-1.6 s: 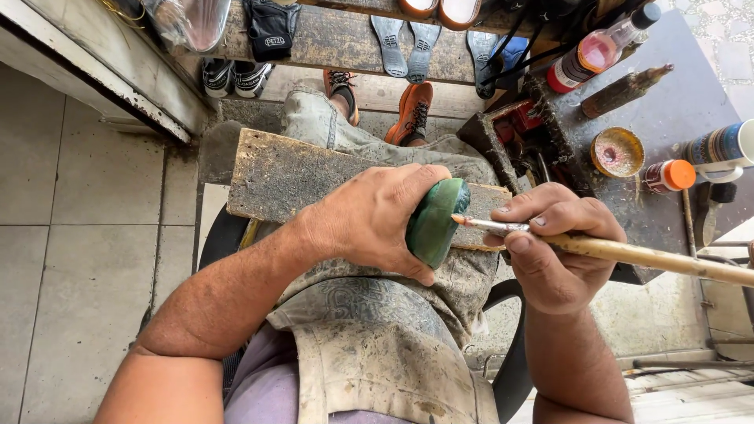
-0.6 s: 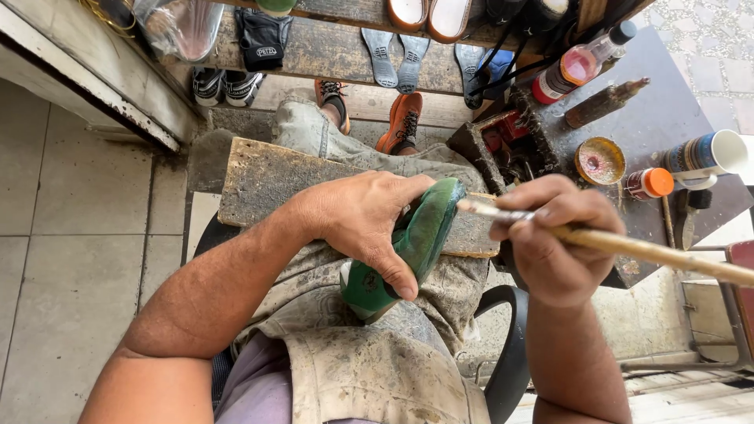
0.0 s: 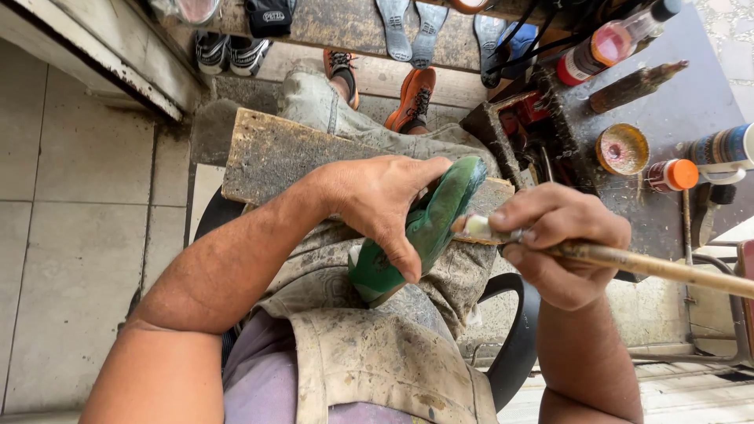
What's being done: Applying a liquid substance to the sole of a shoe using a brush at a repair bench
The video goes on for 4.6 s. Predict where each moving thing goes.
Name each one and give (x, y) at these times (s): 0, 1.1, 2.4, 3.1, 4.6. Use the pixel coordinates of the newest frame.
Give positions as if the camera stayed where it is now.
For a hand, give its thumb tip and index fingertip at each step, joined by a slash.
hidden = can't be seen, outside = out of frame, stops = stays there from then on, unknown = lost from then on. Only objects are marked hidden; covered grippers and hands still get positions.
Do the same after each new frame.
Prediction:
green shoe with tan sole: (426, 230) (423, 225) (419, 229) (418, 228) (444, 195)
long wooden-handled brush: (610, 257) (589, 266) (619, 243) (601, 283) (614, 233)
left hand: (412, 281)/(443, 194) (411, 263)/(438, 190) (404, 272)/(441, 190) (399, 271)/(442, 195) (453, 219)/(464, 159)
right hand: (509, 250)/(531, 242) (492, 242)/(511, 239) (502, 218)/(515, 218) (496, 229)/(506, 235) (520, 216)/(548, 206)

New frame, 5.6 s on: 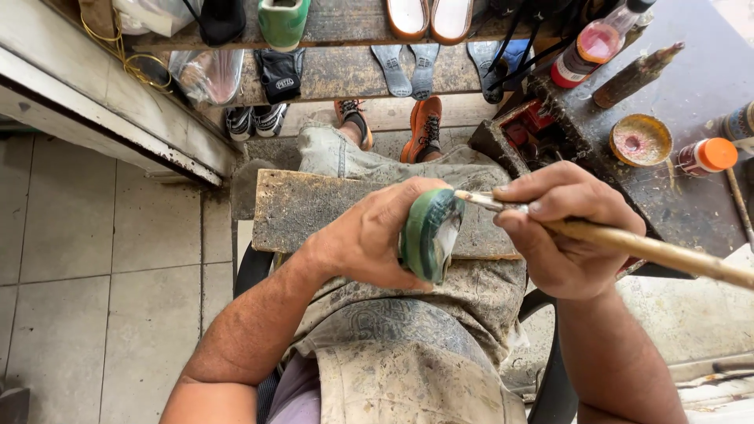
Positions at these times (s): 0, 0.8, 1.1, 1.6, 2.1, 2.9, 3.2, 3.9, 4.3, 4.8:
green shoe with tan sole: (430, 236) (414, 228) (413, 231) (418, 234) (420, 230) (432, 238) (429, 245) (433, 255) stops
long wooden-handled brush: (610, 238) outside outside (751, 156) outside (580, 210) (577, 216) (571, 268) (569, 286) (591, 241)
left hand: (431, 275)/(448, 190) (393, 225)/(422, 202) (388, 195)/(419, 208) (422, 193)/(439, 197) (423, 188)/(447, 187) (440, 190)/(457, 186) (439, 196)/(453, 184) (444, 201)/(453, 189) (449, 203)/(454, 186) (450, 204)/(454, 187)
right hand: (501, 224)/(526, 223) (688, 146)/(694, 140) (656, 138)/(660, 135) (691, 133)/(708, 145) (707, 137)/(696, 139) (529, 227)/(549, 201) (508, 222)/(528, 205) (489, 266)/(502, 264) (491, 264)/(498, 272) (516, 227)/(525, 225)

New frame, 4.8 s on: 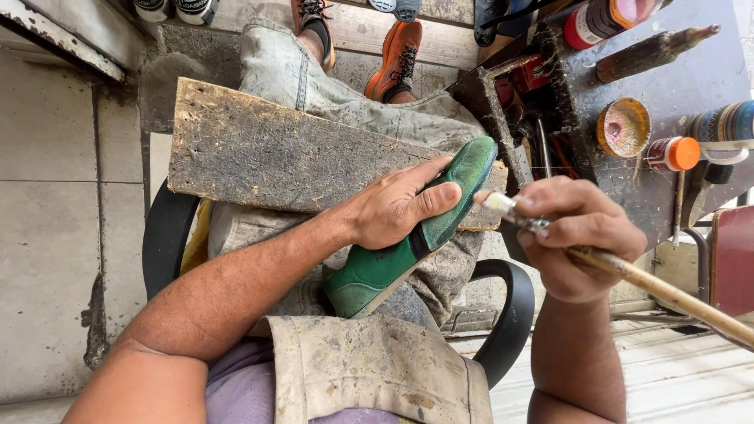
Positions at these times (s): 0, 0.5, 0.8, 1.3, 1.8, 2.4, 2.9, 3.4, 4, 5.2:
long wooden-handled brush: (619, 269) (635, 215) (617, 251) (594, 291) (589, 292) (586, 243) (618, 219) (625, 259) (630, 255) (639, 223)
left hand: (453, 188)/(446, 155) (457, 190)/(449, 155) (455, 187)/(447, 155) (456, 187)/(449, 155) (458, 187)/(453, 159) (457, 190)/(460, 161) (455, 191)/(450, 156) (458, 193)/(451, 158) (455, 191)/(444, 158) (435, 193)/(469, 178)
right hand: (527, 230)/(543, 233) (543, 203)/(562, 195) (524, 244)/(537, 238) (499, 266)/(504, 268) (493, 268)/(498, 277) (493, 255)/(507, 245) (529, 208)/(557, 201) (521, 239)/(537, 243) (528, 228)/(539, 239) (527, 204)/(539, 211)

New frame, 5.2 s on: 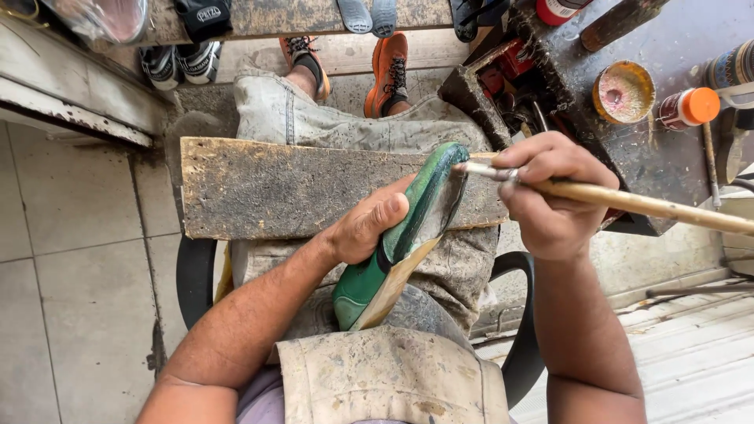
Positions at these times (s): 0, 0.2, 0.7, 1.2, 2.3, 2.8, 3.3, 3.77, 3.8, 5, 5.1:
green shoe with tan sole: (404, 238) (397, 235) (396, 234) (391, 234) (375, 211) (388, 230) (380, 232) (386, 234) (386, 235) (390, 230) (391, 230)
long wooden-handled brush: (607, 197) (588, 244) (591, 238) (610, 237) outside (526, 261) (465, 279) (481, 280) (479, 282) (612, 180) (605, 209)
left hand: (402, 201)/(447, 179) (395, 197)/(438, 186) (390, 194)/(432, 188) (392, 182)/(401, 217) (344, 153)/(405, 153) (366, 171)/(418, 183) (366, 184)/(399, 185) (392, 188)/(427, 161) (390, 188)/(426, 161) (379, 172)/(411, 189) (382, 174)/(411, 193)
right hand: (495, 196)/(506, 201) (465, 225)/(473, 229) (456, 227)/(465, 227) (463, 223)/(476, 231) (686, 77)/(696, 84) (454, 206)/(462, 220) (438, 211)/(435, 218) (447, 207)/(447, 213) (446, 207)/(445, 214) (465, 191)/(479, 193) (456, 197)/(470, 199)

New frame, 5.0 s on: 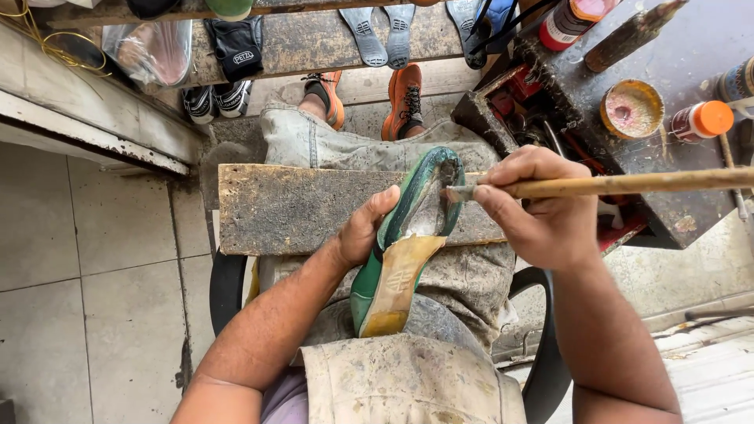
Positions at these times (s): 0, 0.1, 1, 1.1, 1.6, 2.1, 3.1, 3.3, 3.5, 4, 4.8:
green shoe with tan sole: (405, 243) (406, 242) (397, 235) (396, 233) (395, 231) (409, 236) (403, 241) (401, 236) (405, 237) (406, 236) (394, 229)
long wooden-handled brush: (603, 185) (599, 212) outside outside outside (553, 218) (559, 205) (551, 232) (538, 237) (543, 233) outside
left hand: (394, 189)/(424, 205) (397, 190)/(424, 208) (382, 184)/(414, 193) (378, 183)/(411, 191) (381, 174)/(414, 190) (395, 180)/(421, 209) (395, 186)/(424, 210) (403, 180)/(429, 203) (405, 176)/(433, 195) (406, 180)/(440, 193) (371, 187)/(418, 214)
right hand: (470, 200)/(482, 201) (462, 205)/(475, 207) (655, 113)/(664, 105) (662, 106)/(672, 101) (703, 100)/(714, 102) (488, 227)/(495, 217) (469, 209)/(482, 213) (447, 237)/(461, 238) (445, 234)/(466, 232) (454, 215)/(475, 220) (648, 107)/(662, 102)

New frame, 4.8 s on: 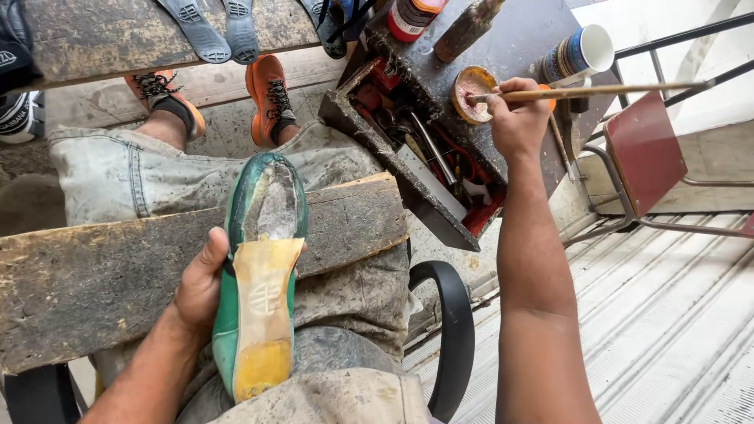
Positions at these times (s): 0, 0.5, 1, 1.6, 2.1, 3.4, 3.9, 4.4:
green shoe with tan sole: (262, 273) (267, 284) (274, 282) (278, 290) (278, 286) (284, 285) (275, 294) (279, 286)
long wooden-handled brush: (591, 91) (606, 88) (479, 138) (408, 272) (430, 288) (404, 302) (401, 316) (404, 287)
left hand: (216, 232)/(289, 245) (232, 246)/(277, 240) (249, 244)/(293, 246) (258, 251)/(293, 254) (246, 253)/(283, 252) (263, 254)/(297, 256) (250, 260)/(297, 261) (252, 257)/(289, 256)
right hand: (493, 93)/(503, 87) (517, 79)/(517, 85) (511, 151)/(487, 138) (329, 295)/(346, 286) (339, 291)/(354, 302) (315, 310)/(337, 305) (319, 327)/(329, 336) (323, 306)/(340, 315)

